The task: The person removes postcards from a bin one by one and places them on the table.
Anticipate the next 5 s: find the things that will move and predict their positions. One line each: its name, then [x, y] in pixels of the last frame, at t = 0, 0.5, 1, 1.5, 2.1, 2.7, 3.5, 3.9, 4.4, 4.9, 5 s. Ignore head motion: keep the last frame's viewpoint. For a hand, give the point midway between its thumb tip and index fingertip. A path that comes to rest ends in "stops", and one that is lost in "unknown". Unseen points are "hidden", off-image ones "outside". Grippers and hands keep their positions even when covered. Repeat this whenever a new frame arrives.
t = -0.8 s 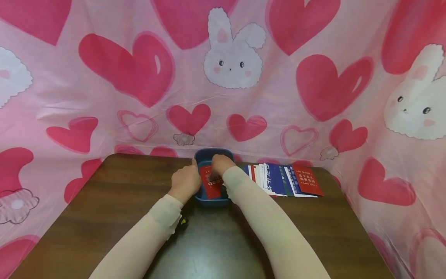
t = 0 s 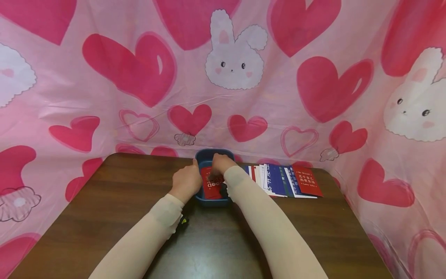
red GOOD LUCK postcard: [212, 183] [212, 185] [211, 185] [212, 185] [214, 181] [237, 159] [305, 170] [307, 179] stops
right hand: [211, 171] [209, 172] [209, 171] [208, 173] [214, 165] [243, 145] [316, 156] [318, 172] [314, 176] [313, 169] [310, 165]

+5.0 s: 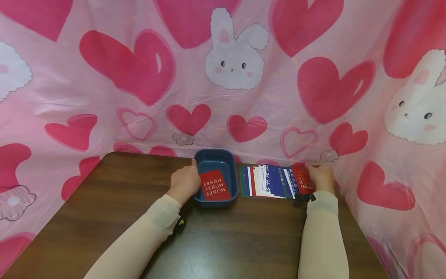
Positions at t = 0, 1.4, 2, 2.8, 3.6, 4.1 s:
red MONEY postcard: [215, 185] [215, 186] [212, 187] [219, 174] [274, 159] [303, 174]
right hand: [309, 167] [211, 174] [208, 179] [221, 160] [278, 142] [315, 157]

